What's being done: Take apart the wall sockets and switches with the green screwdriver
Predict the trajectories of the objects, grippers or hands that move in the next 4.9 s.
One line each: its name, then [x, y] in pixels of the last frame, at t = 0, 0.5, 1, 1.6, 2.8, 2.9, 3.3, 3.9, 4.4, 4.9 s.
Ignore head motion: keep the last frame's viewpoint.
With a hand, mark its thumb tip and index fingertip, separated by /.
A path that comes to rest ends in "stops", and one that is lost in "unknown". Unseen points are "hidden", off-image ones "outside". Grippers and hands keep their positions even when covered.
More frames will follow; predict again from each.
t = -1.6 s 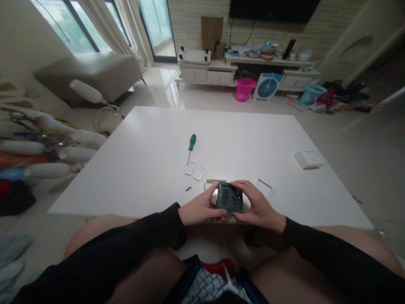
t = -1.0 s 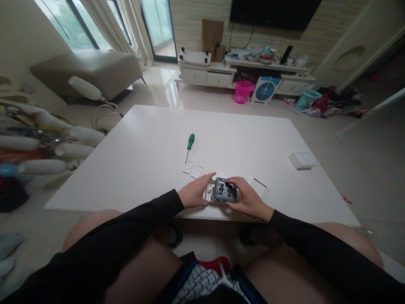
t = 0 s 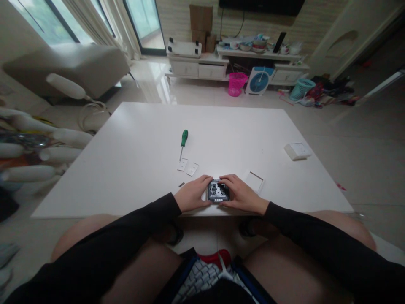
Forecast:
black square switch module: [219, 190] [219, 190] [208, 182] stops
green-handled screwdriver: [184, 141] [184, 141] [184, 141] [184, 141] [157, 122] [158, 124] [157, 134] [155, 137] [162, 143] [158, 141]
small metal screw: [181, 184] [181, 184] [181, 184] [181, 184] [181, 184] [181, 184] [181, 180] [181, 173] [190, 175] [191, 175]
left hand: [212, 203]/[216, 181] [212, 204]/[215, 181] [197, 171]/[196, 156] [180, 153]/[178, 154] [156, 122]/[165, 130] [159, 123]/[164, 132] [157, 120]/[167, 134] [149, 120]/[160, 134] [153, 125]/[165, 139] [149, 124]/[161, 137]
right hand: [221, 204]/[217, 185] [221, 201]/[218, 184] [235, 181]/[232, 178] [235, 184]/[232, 183] [220, 191]/[216, 191] [208, 190]/[206, 191] [185, 184]/[183, 184] [182, 178]/[181, 179] [186, 178]/[190, 177] [188, 177]/[192, 175]

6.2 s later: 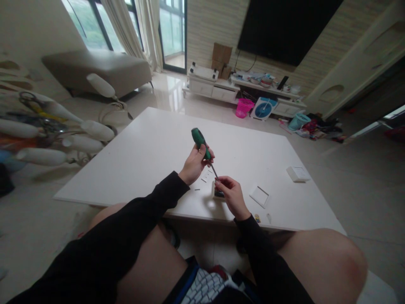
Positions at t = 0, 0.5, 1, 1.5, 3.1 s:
black square switch module: [220, 192] [223, 188] [223, 166] [223, 155] [225, 154]
white switch back box: [215, 192] [214, 191] [213, 171] [213, 162] hidden
green-handled screwdriver: [203, 148] [200, 146] [218, 130] [222, 125] [229, 132]
small metal screw: [217, 178] [218, 180] [234, 156] [227, 142] hidden
left hand: [206, 139]/[207, 148] [203, 140]/[204, 146] [221, 121]/[219, 129] [225, 121]/[223, 126] [233, 132]/[232, 137]
right hand: [215, 183]/[216, 180] [217, 200]/[222, 178] [217, 176]/[225, 159] [219, 169]/[222, 154] [217, 169]/[223, 154]

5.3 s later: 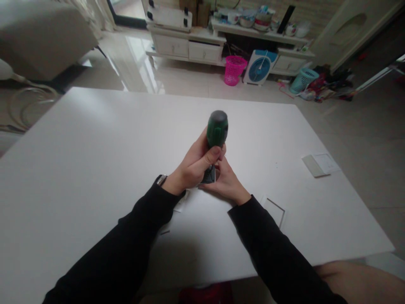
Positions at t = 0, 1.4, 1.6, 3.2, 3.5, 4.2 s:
green-handled screwdriver: [216, 136] [219, 137] [220, 138] [220, 139] [221, 140] [230, 140]
left hand: [222, 148]/[223, 146] [226, 153]/[222, 149] [227, 155]/[223, 150] [231, 156]/[225, 151] [232, 156]/[229, 151] [232, 158]/[232, 141]

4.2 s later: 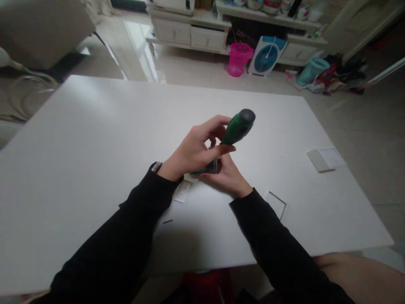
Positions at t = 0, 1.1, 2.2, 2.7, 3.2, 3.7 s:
green-handled screwdriver: [235, 131] [224, 131] [223, 139] [233, 136] [225, 133] [222, 127]
left hand: [237, 150]/[237, 132] [234, 145]/[229, 136] [238, 153]/[237, 134] [235, 155]/[242, 121] [238, 149]/[233, 136] [228, 143]/[236, 125]

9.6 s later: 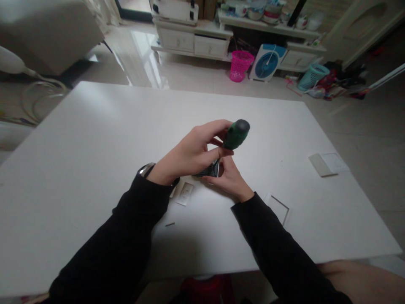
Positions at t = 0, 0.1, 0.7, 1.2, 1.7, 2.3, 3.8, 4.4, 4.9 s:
black square switch module: [211, 169] [211, 168] [212, 171] [213, 170] [211, 168] [210, 167] [216, 157] stops
green-handled screwdriver: [234, 137] [233, 137] [233, 140] [234, 133] [233, 140] [229, 128] [196, 143] stops
left hand: [232, 153]/[242, 136] [230, 152]/[246, 130] [239, 156]/[240, 131] [233, 151]/[244, 140] [235, 154]/[235, 144] [229, 145]/[239, 128] [212, 167]/[208, 144] [210, 169]/[209, 140] [209, 169]/[209, 142]

